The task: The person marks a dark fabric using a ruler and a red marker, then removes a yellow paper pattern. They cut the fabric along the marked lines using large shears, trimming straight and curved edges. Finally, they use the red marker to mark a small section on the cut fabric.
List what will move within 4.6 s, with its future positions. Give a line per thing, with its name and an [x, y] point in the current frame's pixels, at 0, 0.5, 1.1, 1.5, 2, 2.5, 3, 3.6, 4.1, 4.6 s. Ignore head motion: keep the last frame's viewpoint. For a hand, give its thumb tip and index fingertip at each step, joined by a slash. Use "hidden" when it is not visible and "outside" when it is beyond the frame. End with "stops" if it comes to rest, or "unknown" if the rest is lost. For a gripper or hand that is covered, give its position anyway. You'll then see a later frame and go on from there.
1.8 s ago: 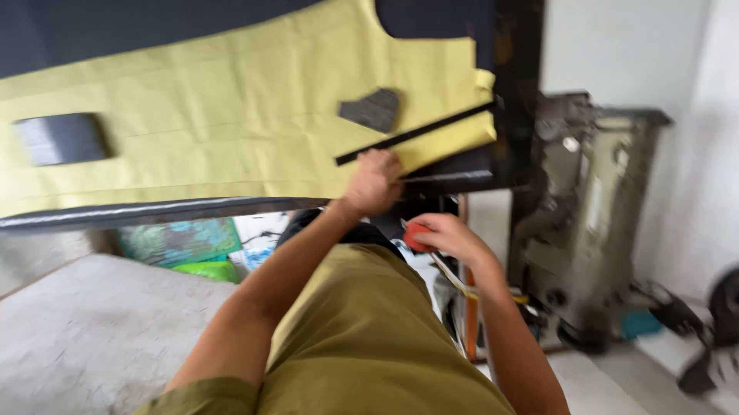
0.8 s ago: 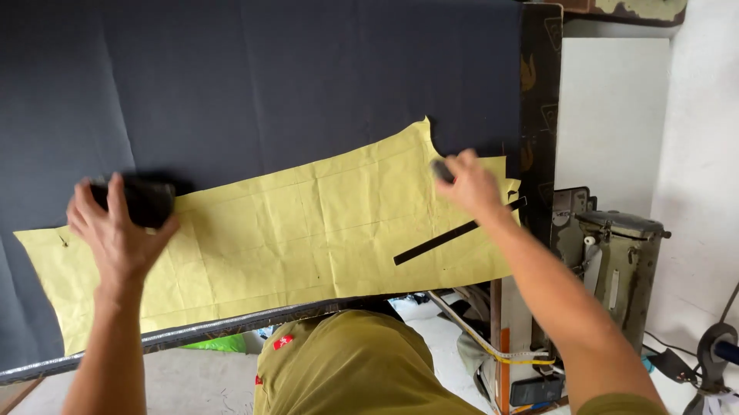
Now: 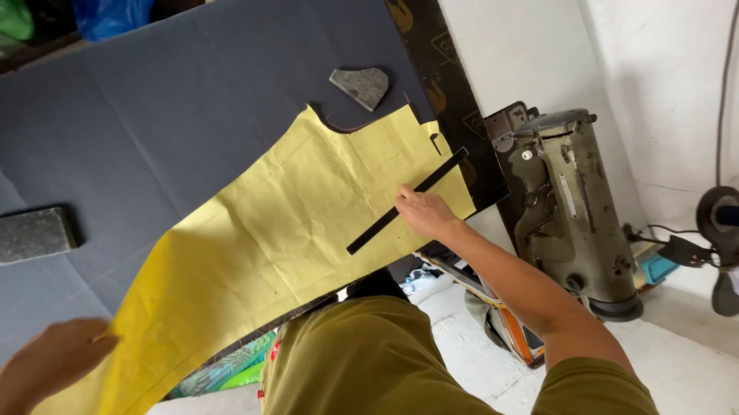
yellow paper pattern: [277, 231] [364, 188] [393, 173] outside [707, 41] [617, 50] [602, 35] [618, 20] [643, 40] [637, 97]
thin metal ruler: [409, 199] [436, 193] [465, 246] [488, 218] [503, 220] [496, 226] [498, 228] [498, 230] [504, 250] hidden
left hand: [108, 337]/[91, 355] [426, 115]/[417, 116] [335, 201]/[326, 206] outside outside [553, 116]/[577, 70] outside/[561, 6] outside [571, 33]/[567, 39] [527, 115]/[538, 89]
right hand: [412, 209]/[408, 213] [398, 215]/[397, 214] [436, 241]/[438, 240] [500, 236]/[516, 244] [507, 227]/[511, 234] [498, 227]/[500, 236] [499, 229]/[506, 239] [500, 228]/[500, 236] [512, 223]/[506, 227] [517, 200]/[527, 198]

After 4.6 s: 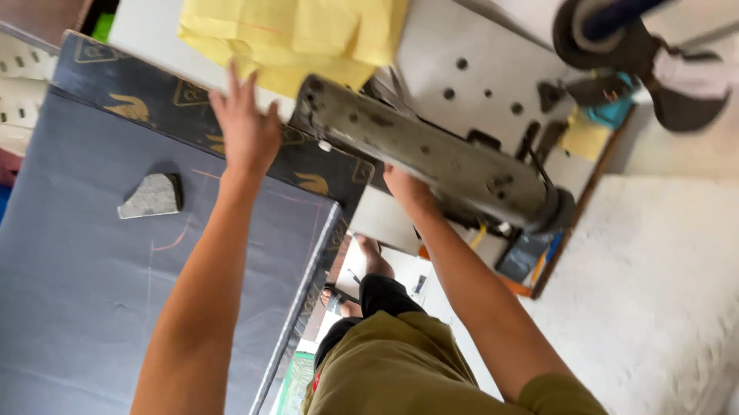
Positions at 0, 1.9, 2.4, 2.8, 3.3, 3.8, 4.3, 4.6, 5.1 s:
large metal shears: [401, 95] hidden [438, 41] [359, 183] [270, 342] [332, 302] [382, 245] [370, 227] [361, 221]
right hand: [388, 161]/[398, 149] [470, 82]/[478, 81] [440, 48]/[459, 44] unknown

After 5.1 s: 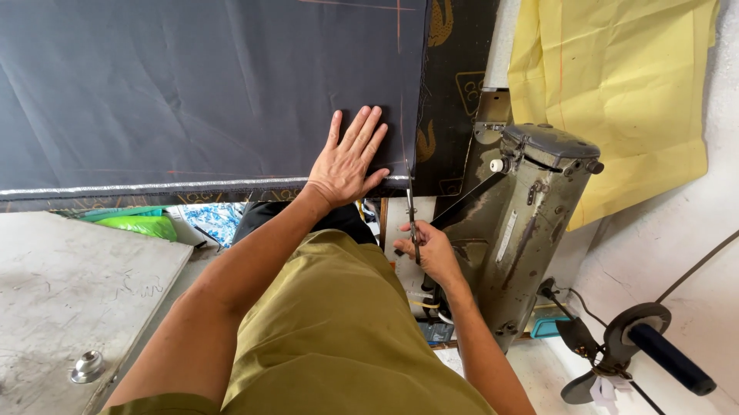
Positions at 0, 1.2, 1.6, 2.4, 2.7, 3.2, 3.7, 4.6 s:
large metal shears: [412, 216] [410, 196] [408, 177] [405, 154] [406, 170] [403, 132] [401, 108] [401, 88]
left hand: [390, 171]/[388, 124] [388, 170]/[385, 122] [389, 173]/[387, 122] [386, 174]/[385, 123] [387, 175]/[384, 123] [375, 107]/[380, 72] [384, 74]/[383, 28] [382, 75]/[382, 26]
right hand: [393, 243]/[402, 233] [388, 223]/[399, 220] [385, 203]/[396, 205] [386, 178]/[396, 187] [383, 196]/[395, 198] [378, 156]/[390, 163] [373, 132]/[387, 142] [374, 113]/[388, 124]

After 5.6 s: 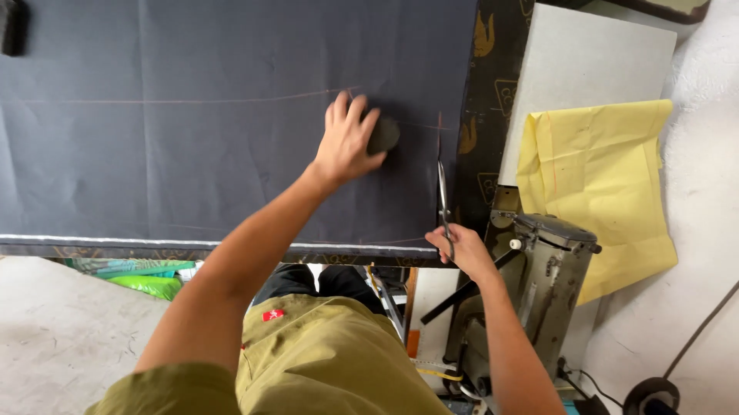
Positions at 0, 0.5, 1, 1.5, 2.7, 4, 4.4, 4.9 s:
irregular grey stone weight: [378, 131] [345, 154] stops
large metal shears: [445, 213] [465, 239] [463, 219] [464, 231] [445, 241] [405, 248] [387, 247] [365, 248]
dark grey fabric: [208, 115] [208, 115] [306, 192] [346, 203] [341, 186] [317, 166] [313, 167] [306, 153]
left hand: [379, 157]/[377, 113] [377, 231]/[378, 226] [419, 247]/[426, 263] [430, 244]/[417, 263] [437, 245]/[430, 259] [436, 254]/[432, 264] [433, 257]/[429, 260] [434, 260]/[431, 256]
right hand: [427, 236]/[435, 239] [461, 274]/[490, 271] [483, 246]/[485, 232] [488, 257]/[483, 240] [469, 268]/[470, 250] [424, 277]/[431, 261] [402, 279]/[409, 258] [376, 277]/[385, 259]

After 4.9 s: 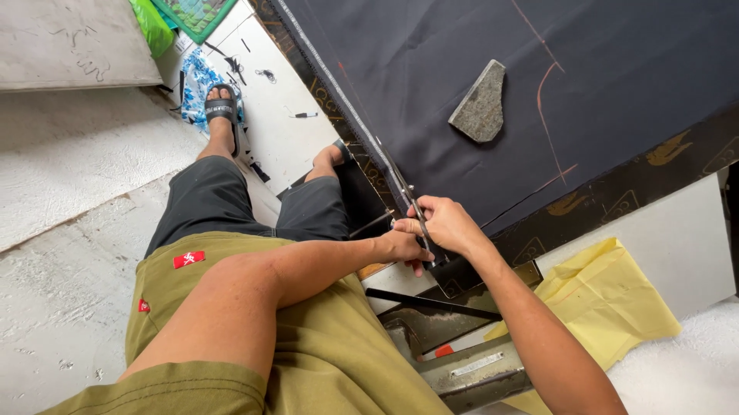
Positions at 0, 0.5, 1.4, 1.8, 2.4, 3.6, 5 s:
large metal shears: [410, 195] [392, 171] [373, 139] [360, 122] [349, 103] [313, 29] outside
dark grey fabric: [497, 63] [492, 48] [480, 3] outside outside outside outside
left hand: [435, 259]/[429, 254] [432, 260]/[426, 260] [359, 213]/[349, 208] [329, 82]/[327, 100] [335, 86]/[326, 104] [334, 93]/[326, 109] outside
right hand: [397, 227]/[412, 221] [375, 203]/[393, 202] [356, 175]/[374, 174] [347, 155]/[363, 157] [335, 141]/[354, 141] [299, 69]/[319, 74] outside

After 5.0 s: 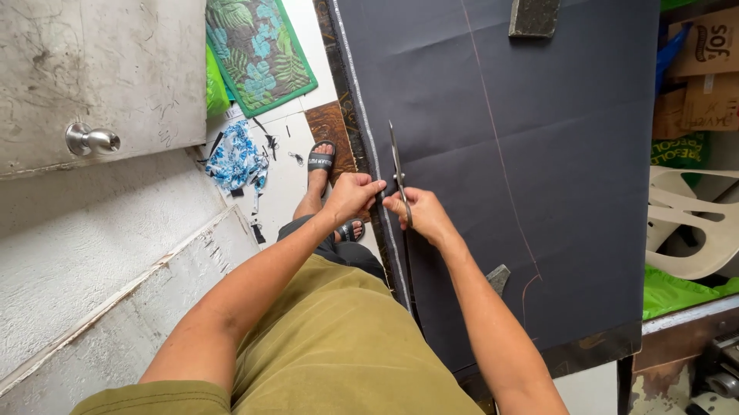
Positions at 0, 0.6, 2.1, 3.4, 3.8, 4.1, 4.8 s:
large metal shears: [398, 176] [394, 151] [384, 88] [372, 30] [374, 32] outside [384, 35]
dark grey fabric: [502, 150] [505, 139] [494, 87] [493, 37] [493, 19] [488, 20] [502, 37]
left hand: [382, 184]/[371, 199] [375, 156]/[367, 169] [369, 102]/[358, 122] [357, 76]/[348, 93] [355, 70]/[345, 88] [355, 70]/[346, 88] [368, 86]/[353, 100]
right hand: [383, 197]/[393, 204] [379, 168]/[388, 178] [365, 113]/[379, 124] [353, 56]/[369, 71] [361, 53]/[368, 66] [357, 19]/[369, 32] [365, 66]/[377, 76]

